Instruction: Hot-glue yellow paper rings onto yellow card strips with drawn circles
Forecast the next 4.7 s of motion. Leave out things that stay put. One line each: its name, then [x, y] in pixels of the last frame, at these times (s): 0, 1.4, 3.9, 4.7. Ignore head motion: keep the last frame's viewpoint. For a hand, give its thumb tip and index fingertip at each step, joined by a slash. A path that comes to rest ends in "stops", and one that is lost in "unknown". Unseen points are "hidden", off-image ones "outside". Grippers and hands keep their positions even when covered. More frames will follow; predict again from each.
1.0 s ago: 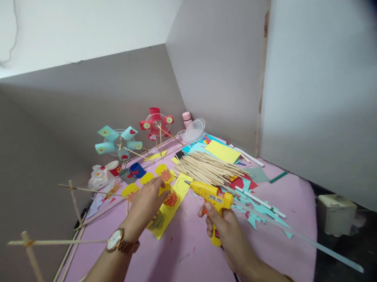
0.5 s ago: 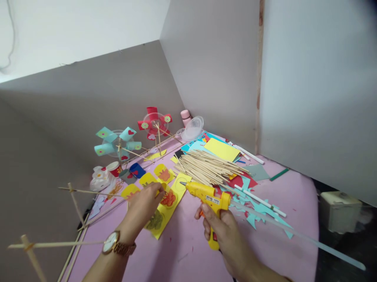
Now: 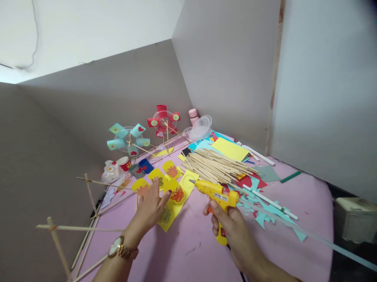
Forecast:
yellow hot glue gun: [217, 196] [216, 195] [281, 178] [272, 183]
pile of blue and red paper scraps: [260, 204] [260, 204] [248, 197] [255, 197]
left hand: [168, 190]/[158, 180] [182, 199]/[175, 182] [236, 212]/[246, 206] [249, 202]/[260, 196]
right hand: [210, 201]/[207, 211] [208, 198]/[207, 210] [294, 184]/[281, 174] [289, 191]/[274, 183]

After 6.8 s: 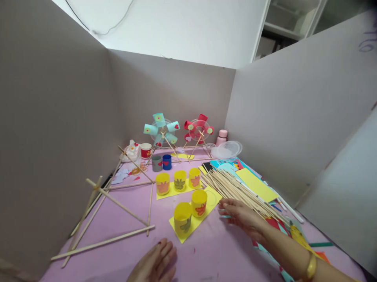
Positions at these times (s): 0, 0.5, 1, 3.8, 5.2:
yellow card strip with two rings: [197, 212] [197, 212] [195, 214] [192, 219] [192, 219]
right hand: [221, 206]/[221, 205] [214, 203]/[220, 203] [212, 201]/[210, 206] [269, 206]/[265, 208] [250, 206]/[248, 209]

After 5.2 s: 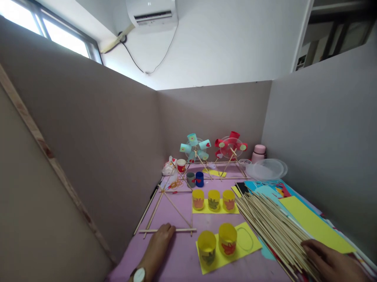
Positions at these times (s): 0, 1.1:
bundle of wooden skewers: [276, 231] [269, 221]
right hand: [303, 247]/[300, 250] [294, 216]/[295, 212]

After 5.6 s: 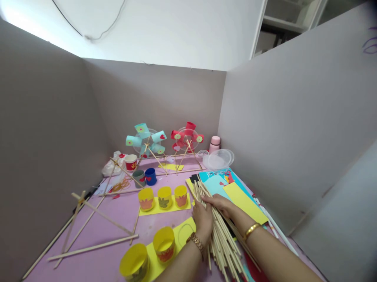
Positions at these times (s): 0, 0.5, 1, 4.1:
bundle of wooden skewers: [217, 227] [218, 227] [227, 215] outside
right hand: [202, 198]/[201, 200] [200, 197]/[197, 199] [212, 194]/[213, 187] outside

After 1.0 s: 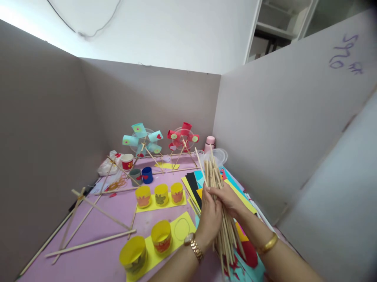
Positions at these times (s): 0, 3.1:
bundle of wooden skewers: [220, 208] outside
left hand: [218, 198]/[209, 184] outside
right hand: [206, 189]/[207, 183] outside

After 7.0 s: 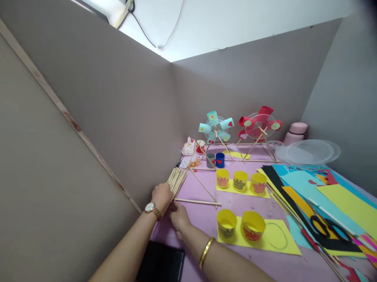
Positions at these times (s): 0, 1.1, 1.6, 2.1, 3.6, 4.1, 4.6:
left hand: [175, 191]/[171, 188] [173, 189]/[169, 186] [169, 200]/[172, 189] [188, 210]/[178, 195] [211, 216]/[214, 214] [205, 204]/[207, 199] [206, 201]/[209, 204]
right hand: [163, 202]/[163, 199] [160, 206]/[159, 205] [183, 269]/[183, 249] [294, 249]/[281, 239] [262, 182]/[263, 182] unknown

